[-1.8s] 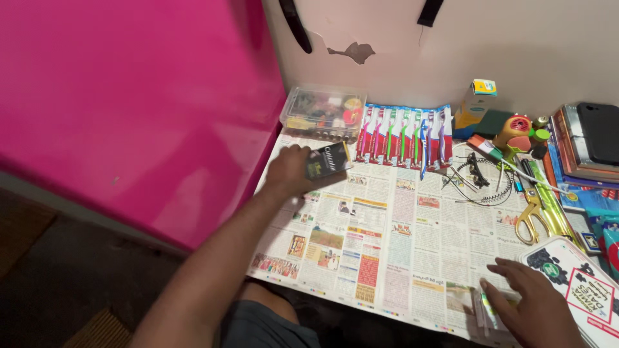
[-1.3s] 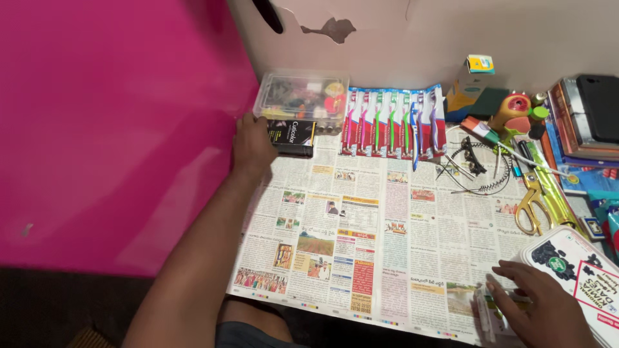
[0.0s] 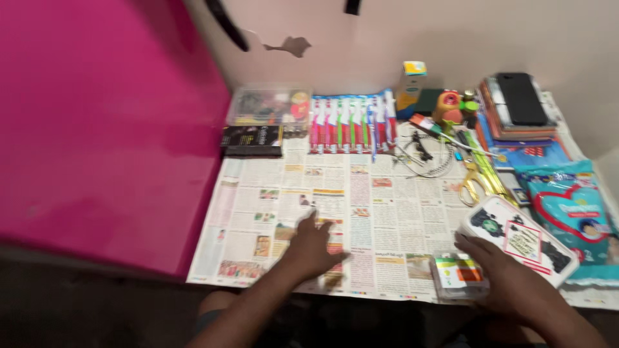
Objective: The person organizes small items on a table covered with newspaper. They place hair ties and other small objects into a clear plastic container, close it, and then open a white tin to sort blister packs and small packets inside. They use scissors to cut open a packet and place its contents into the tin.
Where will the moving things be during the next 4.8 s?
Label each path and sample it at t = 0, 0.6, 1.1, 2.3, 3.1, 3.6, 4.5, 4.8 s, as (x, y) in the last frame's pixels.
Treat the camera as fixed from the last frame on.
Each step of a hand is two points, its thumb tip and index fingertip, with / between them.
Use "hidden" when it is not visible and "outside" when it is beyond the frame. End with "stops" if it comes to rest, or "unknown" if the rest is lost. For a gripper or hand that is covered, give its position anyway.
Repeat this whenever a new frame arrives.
small clear box with white, orange and green label: (458, 276) (410, 249) (406, 248) (422, 211) (400, 213) (386, 225) (373, 238) (375, 227)
left hand: (346, 257)/(327, 221) (332, 261)/(314, 229) (329, 257)/(315, 229) (380, 249)/(366, 240) (396, 223)/(387, 227) (374, 228)/(371, 224) (310, 235)/(292, 214) (314, 235)/(295, 217)
right hand: (474, 297)/(461, 242) (421, 276)/(423, 221) (415, 273)/(412, 219) (405, 231)/(443, 194) (394, 247)/(425, 199) (382, 239)/(412, 202) (396, 240)/(404, 225) (399, 232)/(401, 227)

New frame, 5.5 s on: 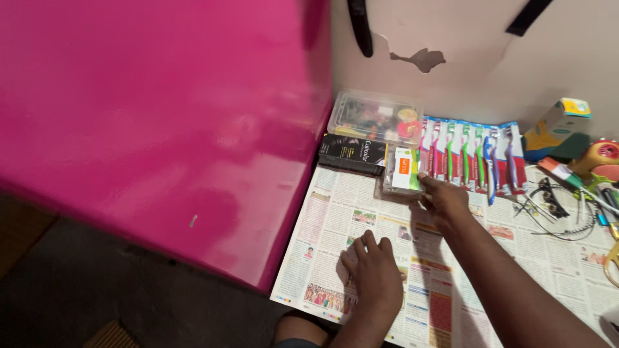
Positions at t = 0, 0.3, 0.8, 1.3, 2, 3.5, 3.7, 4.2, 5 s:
white plastic tub: outside outside outside outside outside (461, 275) (468, 278) (478, 265) (465, 245)
white lid with dates label: outside outside outside outside outside (485, 276) (493, 280) (508, 269) (592, 241)
left hand: (402, 275)/(383, 245) (402, 273)/(384, 247) (403, 273)/(385, 245) (406, 272)/(387, 244) (409, 277)/(392, 247) (468, 270)/(472, 276) (478, 277)/(482, 282) (495, 280)/(472, 257) (462, 292)/(430, 220)
right hand: (421, 175)/(423, 181) (415, 175)/(423, 172) (392, 188)/(405, 170) (424, 217)/(458, 186) outside (506, 321)/(498, 307) (508, 309)/(506, 304) (510, 314)/(522, 293) outside

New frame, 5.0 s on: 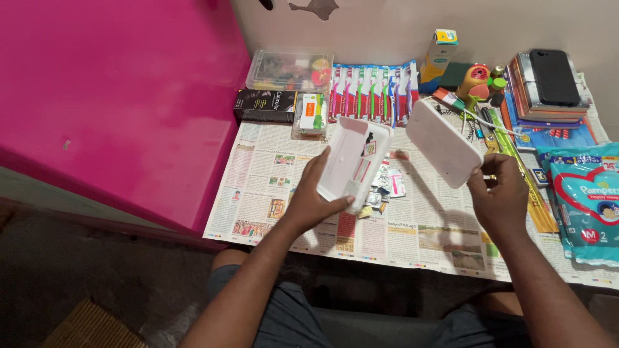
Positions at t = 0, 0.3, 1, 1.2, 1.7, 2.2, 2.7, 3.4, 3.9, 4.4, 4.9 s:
white plastic tub: (354, 164) (324, 149) (307, 171) (309, 174) (281, 164) (294, 159) (321, 161) (338, 169) stops
white lid with dates label: (444, 143) (466, 148) (474, 198) (471, 199) (478, 203) stops
large silver blister pack: hidden (376, 166) (376, 166) (376, 166) (376, 166) (376, 166) (376, 166) (402, 179) (412, 181) (412, 181) (428, 171)
left hand: (350, 201)/(326, 149) (309, 166)/(307, 154) (261, 159)/(276, 170) (287, 162)/(264, 155) (255, 177)/(247, 168) (269, 174)/(264, 165) (300, 177)/(292, 165) (328, 195)/(301, 166) (320, 189)/(293, 170) (325, 189)/(293, 170) (326, 191)/(296, 172)
right hand: (472, 168)/(483, 164) (511, 164)/(516, 159) (479, 183)/(489, 173) (467, 185)/(475, 175) (352, 197)/(350, 179) (347, 191)/(345, 184) (400, 185)/(414, 161) (397, 198)/(403, 180) (442, 183)/(446, 170) (433, 182)/(439, 167) (422, 188)/(427, 181)

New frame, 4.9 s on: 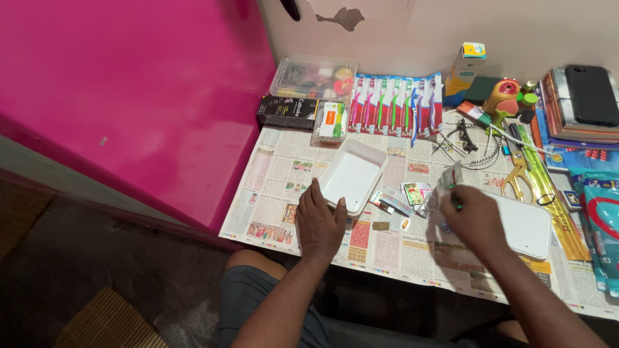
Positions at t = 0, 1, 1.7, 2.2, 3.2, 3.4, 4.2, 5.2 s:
large silver blister pack: (449, 186) (477, 166) hidden hidden (346, 179) stops
green blister pack: (457, 202) (457, 202) (457, 202) (457, 202) (457, 202) (457, 202) (451, 191) (447, 214)
right hand: (442, 203)/(448, 195) (524, 164)/(518, 167) (544, 196)/(540, 177) (567, 205)/(566, 183) (366, 201)/(371, 181) (418, 192)/(423, 180) (460, 193)/(463, 178) (514, 226)/(522, 203)

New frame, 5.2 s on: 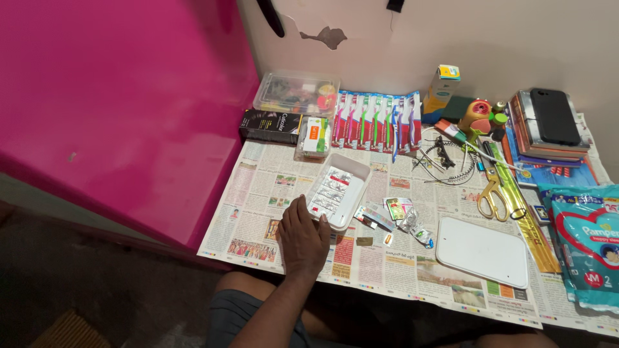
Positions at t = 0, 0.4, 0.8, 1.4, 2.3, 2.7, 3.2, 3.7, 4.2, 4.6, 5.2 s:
green blister pack: (427, 227) (426, 237) (372, 196) (342, 178) (340, 173) stops
small green and white sachet: (395, 208) (395, 208) (395, 208) (395, 208) (395, 208) (399, 208) (393, 200) (353, 178) (354, 187) stops
small silver blister pack: (408, 223) (408, 223) (408, 223) (408, 223) (408, 223) (408, 223) (408, 223) (408, 223) (408, 223) (408, 223) (423, 216)
left hand: (323, 217)/(301, 196) (324, 216)/(301, 195) (326, 216)/(301, 194) (329, 216)/(304, 195) (329, 216)/(303, 192) (336, 217)/(304, 192) stops
right hand: (488, 239)/(495, 217) (426, 233)/(436, 220) (381, 191)/(385, 186) (350, 194)/(349, 182) (389, 191)/(397, 182) (399, 224)/(410, 207) (391, 213)/(401, 198) (352, 187)/(374, 176) (358, 198)/(369, 168) (363, 181)/(368, 167) (420, 231)/(437, 209)

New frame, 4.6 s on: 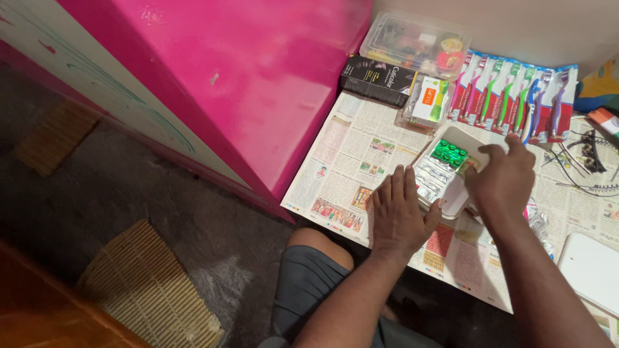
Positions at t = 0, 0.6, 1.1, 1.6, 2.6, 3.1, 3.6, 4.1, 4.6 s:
small silver blister pack: (538, 224) (537, 224) (555, 213) (466, 187) (472, 169) stops
pink-striped blister pack: (530, 210) (530, 210) (530, 210) (524, 210) (516, 210) (549, 185) (462, 175) (451, 188) (442, 201)
right hand: (471, 169)/(483, 154) (523, 240)/(552, 218) (569, 221)/(572, 218) (481, 185)/(486, 185) (513, 230)/(530, 198) (561, 196)/(565, 192) (482, 184)/(483, 183) (466, 198)/(472, 193) (452, 209)/(459, 201)

